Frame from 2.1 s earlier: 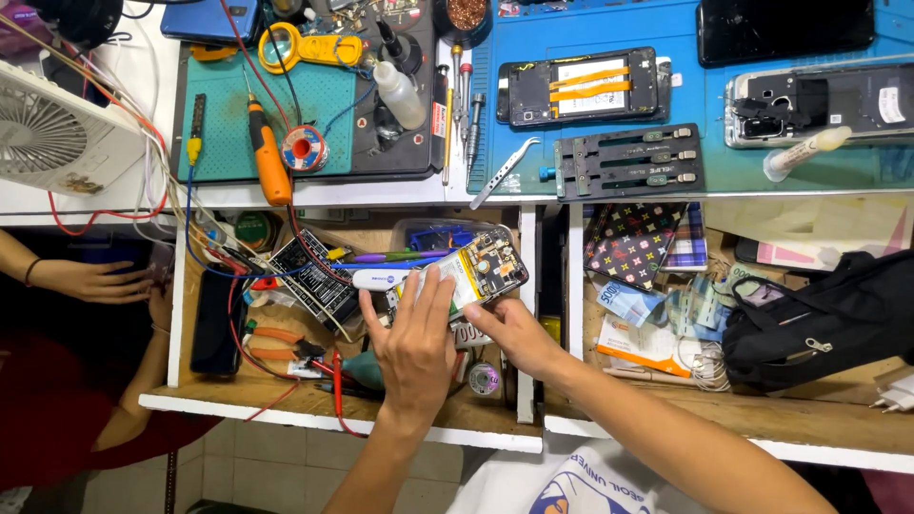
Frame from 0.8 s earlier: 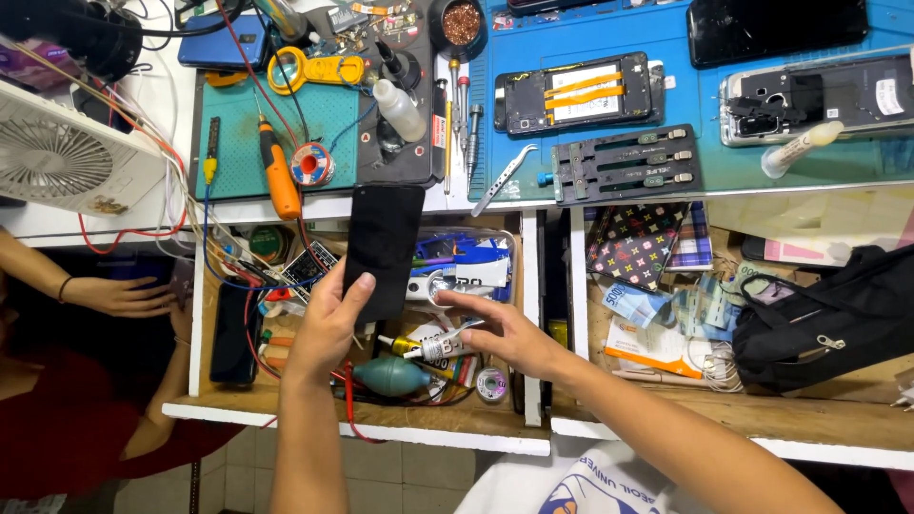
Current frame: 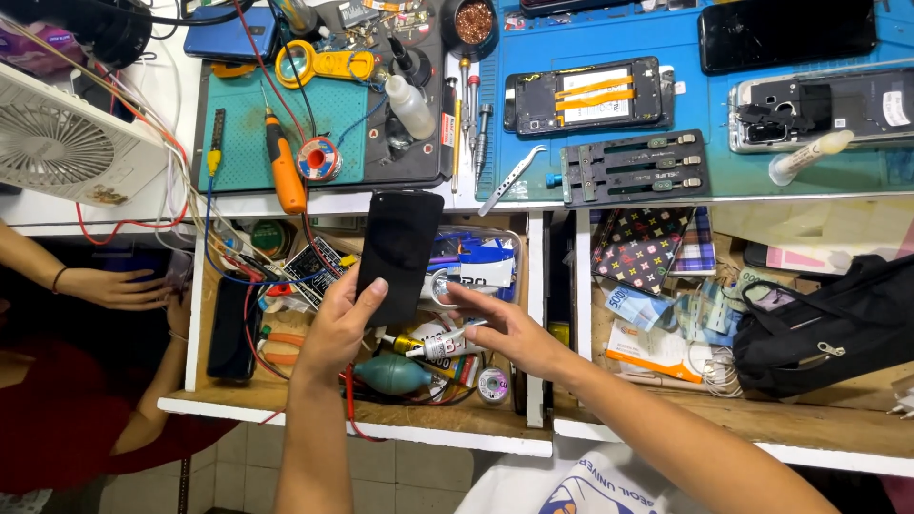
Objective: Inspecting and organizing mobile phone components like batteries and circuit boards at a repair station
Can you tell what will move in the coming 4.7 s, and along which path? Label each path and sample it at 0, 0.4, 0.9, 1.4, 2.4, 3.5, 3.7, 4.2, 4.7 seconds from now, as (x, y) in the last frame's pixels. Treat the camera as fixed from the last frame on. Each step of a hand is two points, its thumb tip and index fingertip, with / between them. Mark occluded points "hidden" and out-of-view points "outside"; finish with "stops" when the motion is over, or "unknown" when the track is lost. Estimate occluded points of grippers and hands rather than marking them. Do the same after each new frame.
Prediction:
opened smartphone without back cover: (398, 257) (393, 258) (452, 273) (461, 281) (471, 269) (468, 275) (468, 275) (468, 275) (457, 278)
left hand: (383, 275)/(399, 258) (380, 284)/(393, 260) (429, 323)/(431, 276) (402, 347)/(392, 328) (402, 322)/(395, 315) (408, 326)/(402, 320) (410, 327)/(406, 321) (418, 329)/(398, 288) (429, 325)/(430, 250)
right hand: (463, 334)/(448, 286) (453, 326)/(445, 277) (430, 297)/(427, 294) (455, 297)/(445, 285) (466, 276)/(460, 266) (460, 282)/(453, 272) (463, 283)/(454, 275) (458, 284)/(451, 279) (441, 333)/(425, 308)

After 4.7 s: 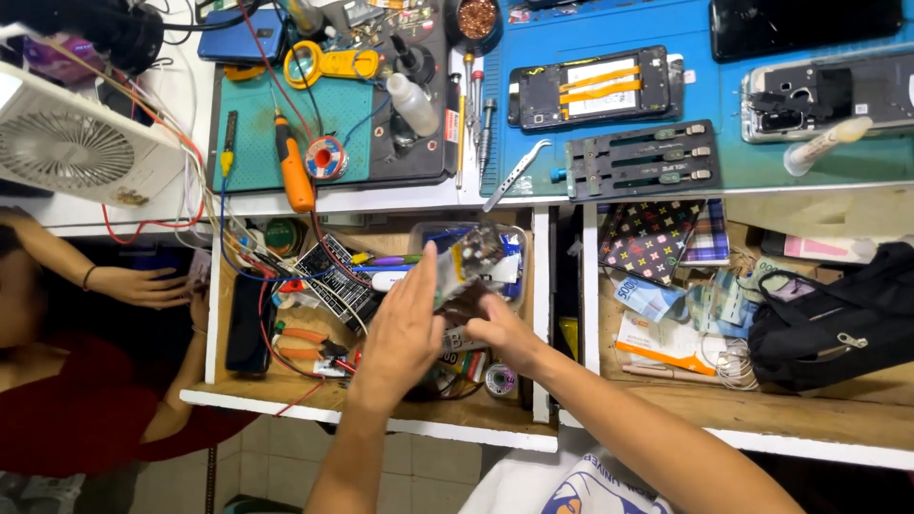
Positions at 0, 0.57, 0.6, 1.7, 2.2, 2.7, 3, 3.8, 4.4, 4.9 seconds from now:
opened smartphone without back cover: (460, 271) (436, 255) (436, 256) (439, 256) (436, 257) (430, 260) stops
left hand: (432, 318)/(433, 244) (409, 310)/(428, 229) (409, 311)/(427, 230) (408, 317)/(431, 239) (405, 317)/(427, 239) (403, 307)/(423, 240) stops
right hand: (443, 326)/(429, 301) (474, 347)/(446, 257) (474, 346)/(446, 257) (473, 347)/(442, 258) (475, 346)/(442, 256) (473, 344)/(444, 259) stops

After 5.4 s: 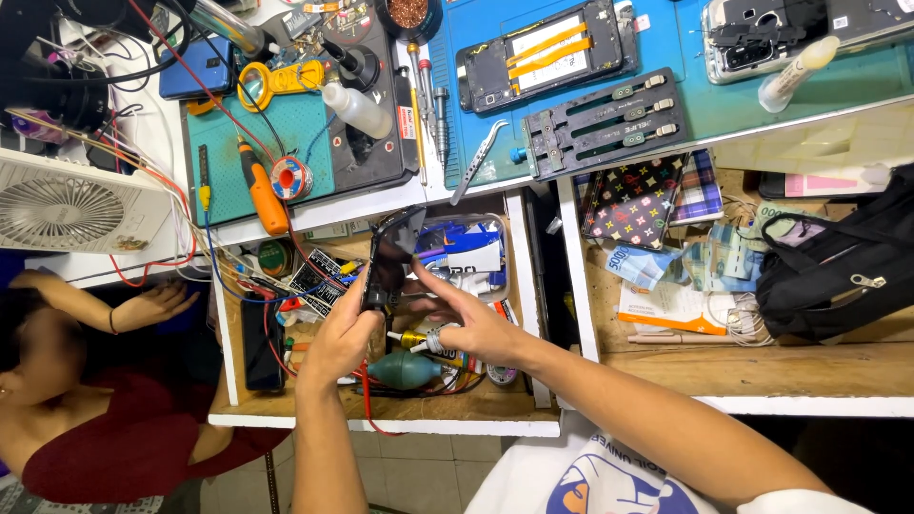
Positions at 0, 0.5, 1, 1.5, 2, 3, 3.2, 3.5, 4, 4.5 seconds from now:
opened smartphone without back cover: (391, 261) (391, 261) (392, 261) (393, 261) (398, 261) (424, 267) (426, 268) (431, 264) (432, 273) (440, 260)
white charging cable: (300, 300) (300, 300) (300, 300) (300, 299) (303, 298) (310, 306) (312, 305) stops
left hand: (374, 317)/(389, 248) (375, 316)/(389, 251) (377, 316)/(390, 255) (379, 317)/(390, 251) (383, 319)/(391, 248) (437, 314)/(363, 246) (438, 315)/(362, 246) (438, 308)/(363, 245) (391, 292)/(394, 275) (381, 305)/(363, 279)
right hand: (448, 344)/(410, 264) (449, 344)/(410, 264) (448, 344)/(411, 266) (447, 344)/(412, 264) (442, 343)/(407, 261) (422, 299)/(417, 281) (421, 293)/(417, 280) (426, 288)/(423, 272) (431, 291)/(427, 272) (446, 281)/(443, 263)

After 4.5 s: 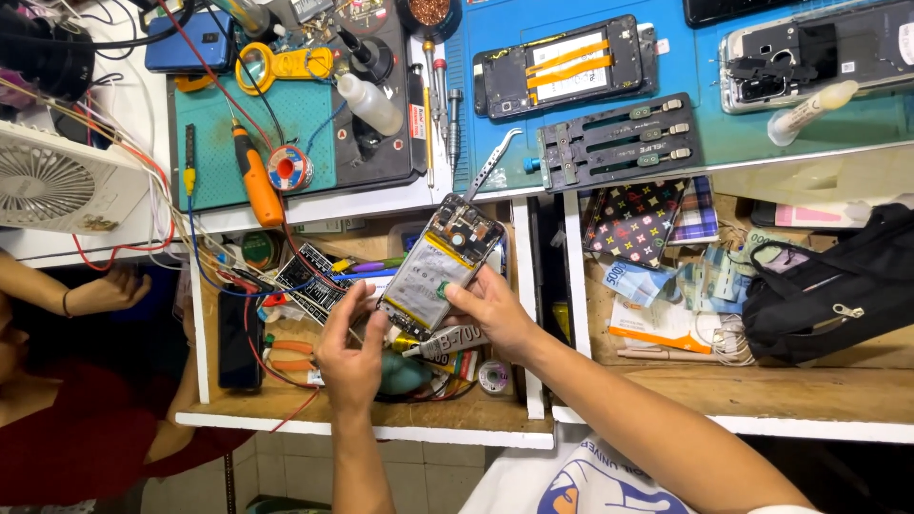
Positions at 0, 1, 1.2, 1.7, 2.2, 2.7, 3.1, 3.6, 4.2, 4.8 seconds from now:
opened smartphone without back cover: (441, 267) (444, 260) (444, 263) (443, 265) (442, 272) (438, 275) (430, 283) (434, 299) (429, 293) (445, 261)
silver phone battery with yellow edges: (430, 281) (431, 276) (433, 279) (432, 279) (433, 288) (433, 295) (440, 317) (435, 323) (430, 314) (433, 274)
white charging cable: (311, 303) (310, 303) (312, 302) (309, 304) (299, 321) stops
left hand: (381, 310)/(362, 282) (401, 329)/(392, 326) (398, 329)/(392, 328) (393, 346)/(390, 335) (455, 336)/(375, 284) (446, 333)/(399, 285) (436, 295)/(439, 287) (434, 284)/(429, 287) (424, 300)/(418, 283) (448, 311)/(433, 284)
right hand: (447, 289)/(444, 271) (451, 284)/(450, 267) (451, 285)/(450, 270) (450, 287)/(448, 272) (449, 298)/(439, 273) (443, 294)/(437, 277) (442, 306)/(433, 296) (441, 311)/(433, 304) (441, 310)/(431, 302) (464, 288)/(450, 279)

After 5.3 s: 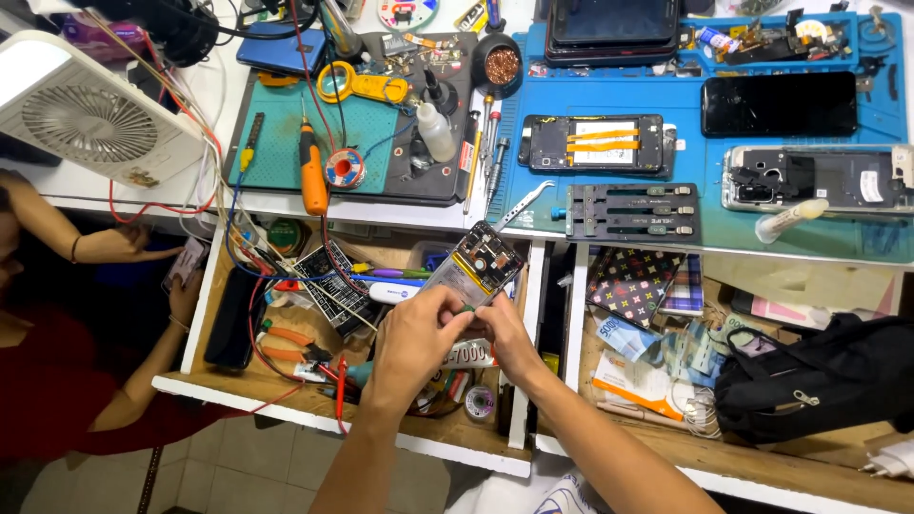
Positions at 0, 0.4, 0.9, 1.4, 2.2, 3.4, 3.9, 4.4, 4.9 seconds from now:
opened smartphone without back cover: (468, 280) (477, 274) (484, 282) (482, 294) (480, 295) (500, 286) (501, 287) (506, 277) (526, 265)
silver phone battery with yellow edges: (456, 288) (467, 284) (475, 291) (461, 306) (424, 302) (389, 167) (401, 156) (399, 166) (399, 166)
left hand: (469, 319)/(456, 313) (477, 319)/(469, 324) (506, 313)/(484, 328) (467, 318)/(458, 335) (409, 303)/(389, 277) (375, 160)/(359, 128) (403, 156)/(384, 129) (490, 301)/(455, 222) (524, 326)/(500, 201)
right hand: (479, 312)/(464, 294) (474, 304)/(453, 284) (511, 295)/(469, 284) (513, 295)/(473, 274) (517, 300)/(510, 281) (541, 281)/(464, 284) (551, 282)/(466, 282) (543, 284)/(472, 267) (587, 300)/(499, 261)

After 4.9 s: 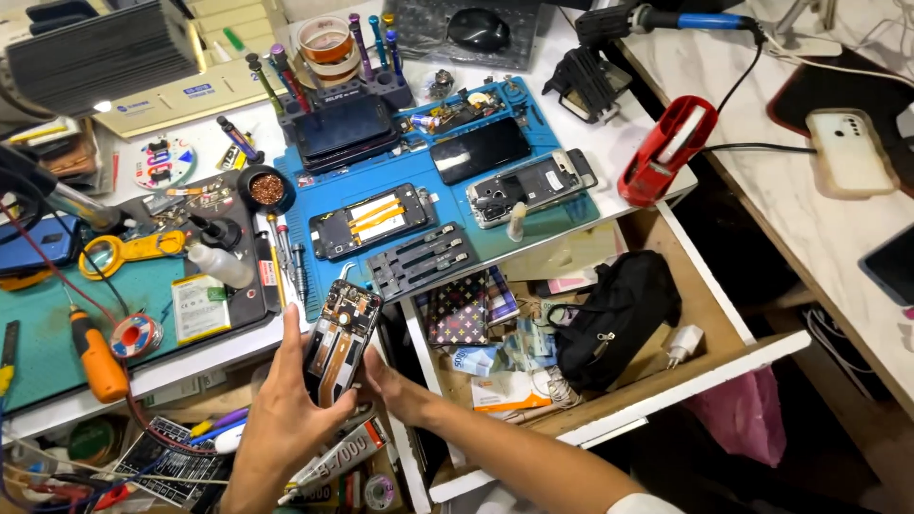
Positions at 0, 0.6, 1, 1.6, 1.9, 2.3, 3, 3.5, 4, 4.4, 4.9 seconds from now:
opened smartphone without back cover: (340, 343) (439, 183) (527, 159) (543, 170) (528, 176) stops
silver phone battery with yellow edges: (201, 307) (201, 307) (201, 307) (201, 307) (201, 307) (201, 307) (201, 307) (201, 307) (202, 309) (179, 364) (400, 366)
left hand: (357, 395)/(287, 301) (436, 241)/(412, 129) (516, 200)/(531, 108) (530, 204)/(551, 123) (501, 166)/(505, 101) (251, 351)/(240, 318) (17, 426)/outside (173, 361)/(170, 362) (182, 337)/(177, 339) (170, 409)/(177, 406) (186, 490)/(168, 501)
right hand: (375, 349)/(315, 351) (567, 267)/(538, 274) (580, 263)/(551, 269) (589, 256)/(555, 265) (584, 257)/(556, 266) (549, 287)/(526, 298) (378, 380)/(372, 392) (389, 367)/(374, 382) (395, 375)/(377, 390) (378, 380)/(358, 387) (397, 352)/(369, 341)

